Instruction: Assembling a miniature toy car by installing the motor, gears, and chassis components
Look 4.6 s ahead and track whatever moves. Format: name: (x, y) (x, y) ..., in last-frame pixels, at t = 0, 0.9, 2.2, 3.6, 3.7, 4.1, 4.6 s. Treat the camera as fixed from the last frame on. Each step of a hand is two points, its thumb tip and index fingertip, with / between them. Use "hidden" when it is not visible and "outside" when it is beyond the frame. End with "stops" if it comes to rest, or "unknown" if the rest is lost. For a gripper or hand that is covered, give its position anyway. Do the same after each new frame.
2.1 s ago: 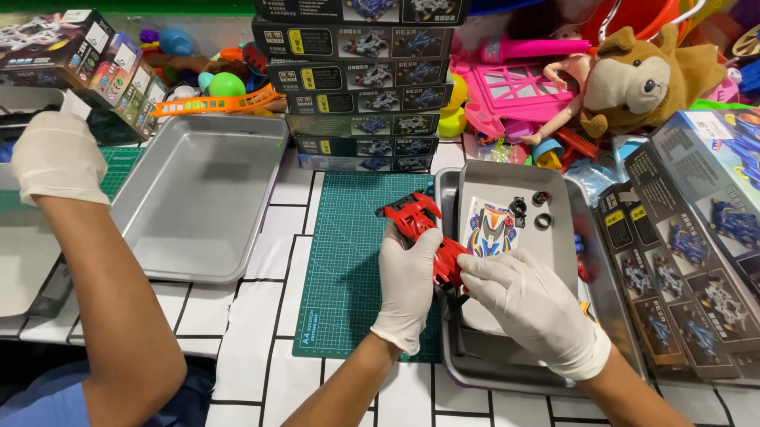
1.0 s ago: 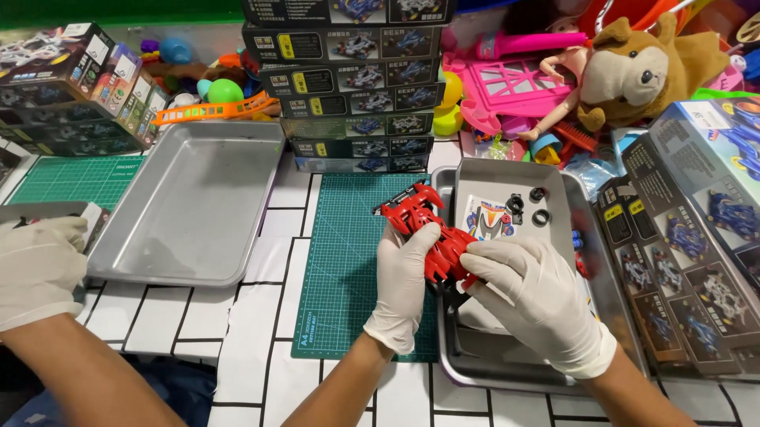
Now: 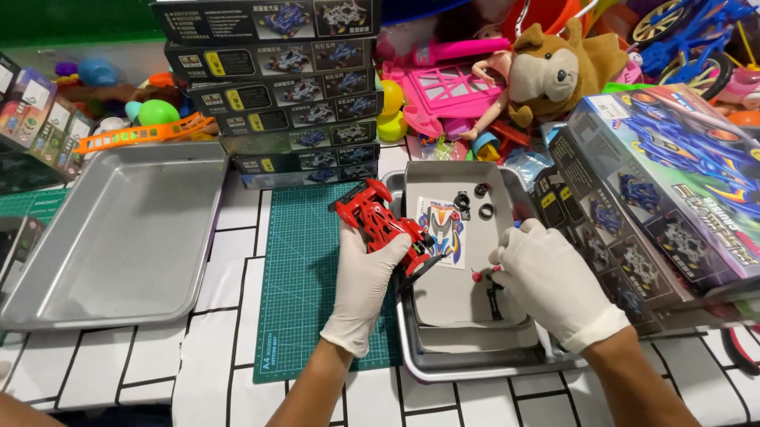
red toy car body shell: (382, 227) (403, 231) (401, 231) (401, 239) stops
black toy car chassis with motor: (387, 236) (407, 237) (402, 239) (400, 249) stops
left hand: (419, 232)/(381, 202) (419, 253)/(402, 193) (401, 235)/(390, 199) (394, 233)/(391, 201) (391, 230)/(391, 201) (384, 229)/(387, 197) (362, 230)/(381, 201)
right hand: (496, 272)/(506, 267) (496, 278)/(502, 273) (522, 205)/(508, 195) (437, 274)/(424, 247) (437, 271)/(425, 247) (433, 289)/(411, 243) (434, 281)/(416, 261)

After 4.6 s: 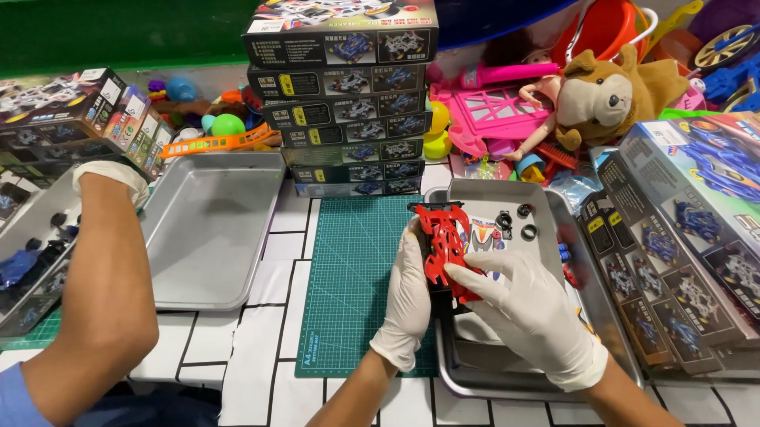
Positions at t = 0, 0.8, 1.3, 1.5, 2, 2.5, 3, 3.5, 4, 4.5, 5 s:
red toy car body shell: (446, 249) (463, 238) (510, 218) (486, 252) (472, 275) (473, 284) stops
black toy car chassis with motor: (437, 263) (440, 258) (438, 257) (436, 256) (440, 265) (455, 278) (462, 282) (461, 281) (462, 283) (449, 272) (450, 275)
left hand: (405, 238)/(424, 212) (409, 231)/(421, 209) (407, 236)/(411, 219) (415, 236)/(407, 220) (428, 238)/(419, 255) (450, 256)/(452, 246) (450, 260)/(452, 251) (449, 257)/(452, 252) (453, 259)/(458, 255) (436, 248)/(441, 247) (436, 251)/(440, 251)
right hand: (472, 292)/(456, 270) (517, 272)/(507, 258) (538, 246)/(539, 234) (512, 285)/(501, 274) (488, 285)/(491, 280) (465, 247)/(466, 246) (474, 246)/(481, 254) (475, 255)/(480, 241) (473, 253)/(475, 252) (531, 223)/(527, 217) (520, 238)/(517, 229)

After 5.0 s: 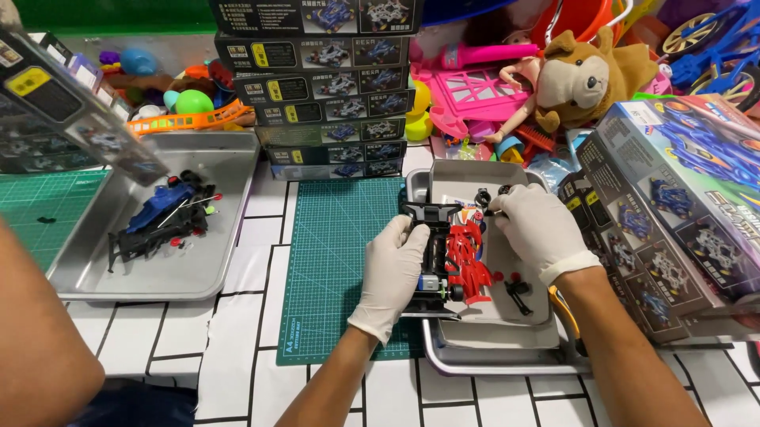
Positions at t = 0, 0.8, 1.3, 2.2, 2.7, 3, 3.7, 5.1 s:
black toy car chassis with motor: (432, 259) (431, 259) (432, 260) (433, 260) (434, 258) (436, 258) (440, 261) (449, 267)
small black plastic gear cover: (483, 200) (482, 204) (490, 200) (495, 198) (493, 218) (483, 232) (475, 226) (456, 225)
left hand: (418, 235)/(423, 235) (411, 228)/(420, 232) (416, 231)/(421, 233) (406, 228)/(411, 238) (412, 229)/(421, 226) (414, 229)/(422, 224) (424, 235)/(421, 224) (436, 243)/(435, 225)
right hand: (500, 221)/(497, 212) (491, 227)/(494, 219) (496, 217)/(502, 204) (503, 205)/(487, 172) (494, 218)/(479, 201) (494, 225)/(493, 217) (485, 227)/(477, 214) (458, 243)/(453, 229)

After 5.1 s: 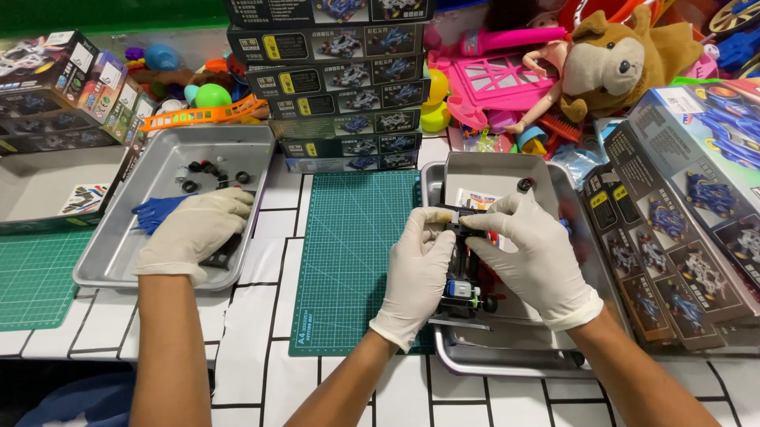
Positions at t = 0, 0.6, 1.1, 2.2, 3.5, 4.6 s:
right hand: (472, 238)/(466, 224) (473, 233)/(465, 224) (486, 232)/(485, 226) (478, 232)/(472, 220) stops

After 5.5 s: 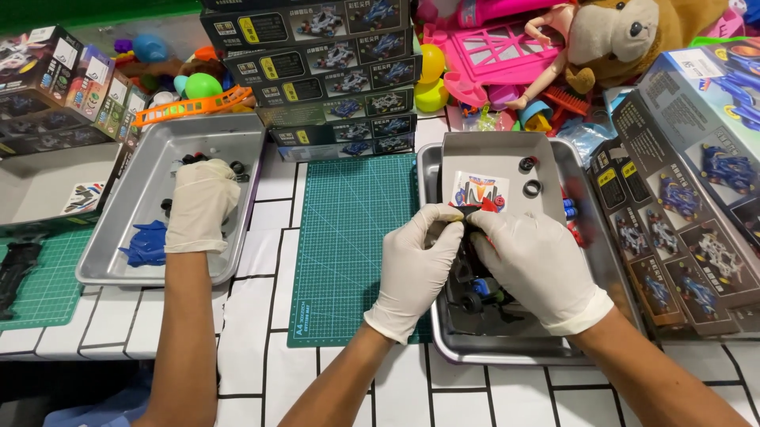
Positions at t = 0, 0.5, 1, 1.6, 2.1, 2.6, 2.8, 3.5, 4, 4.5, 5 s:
black toy car chassis with motor: (470, 264) (467, 260) (466, 251) (478, 251) (476, 252) (462, 252) (452, 248) (419, 230) (441, 243) (448, 243) (454, 249)
left hand: (456, 227)/(460, 218) (456, 236)/(457, 211) (453, 230)/(460, 195) (468, 233)/(473, 192) (467, 223)/(471, 202) (465, 222)/(468, 195) (455, 217)/(460, 195) (391, 204)/(386, 193) (426, 211)/(413, 200) (437, 223)/(437, 198) (434, 216)/(451, 209)
right hand: (483, 229)/(476, 220) (484, 222)/(478, 216) (487, 215)/(478, 199) (482, 220)/(487, 203) (487, 222)/(491, 208) (483, 223)/(480, 201) (498, 216)/(494, 199) (477, 281)/(477, 227) (470, 252)/(456, 232) (467, 261)/(456, 222) (467, 258)/(456, 227)

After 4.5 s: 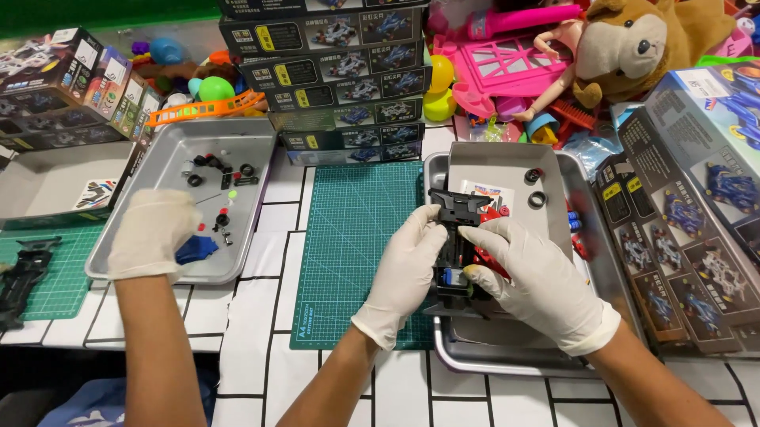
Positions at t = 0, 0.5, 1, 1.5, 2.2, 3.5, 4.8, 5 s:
red toy car body shell: (488, 246) (488, 246) (488, 246) (480, 250) (492, 218) (459, 221) (447, 224) (446, 223)
black toy car chassis with motor: (454, 251) (460, 257) (456, 256) (426, 244) (419, 236) (446, 242) stops
left hand: (444, 232)/(444, 207) (442, 224)/(459, 218) (429, 218)/(443, 213) (404, 202)/(425, 196) (385, 200)/(397, 191) (409, 205)/(425, 189) stops
right hand: (472, 270)/(462, 231) (472, 267)/(463, 236) (477, 254)/(466, 233) (501, 251)/(496, 230) (503, 262)/(496, 222) (517, 230)/(498, 216) (491, 260)/(484, 234) (486, 265)/(481, 240)

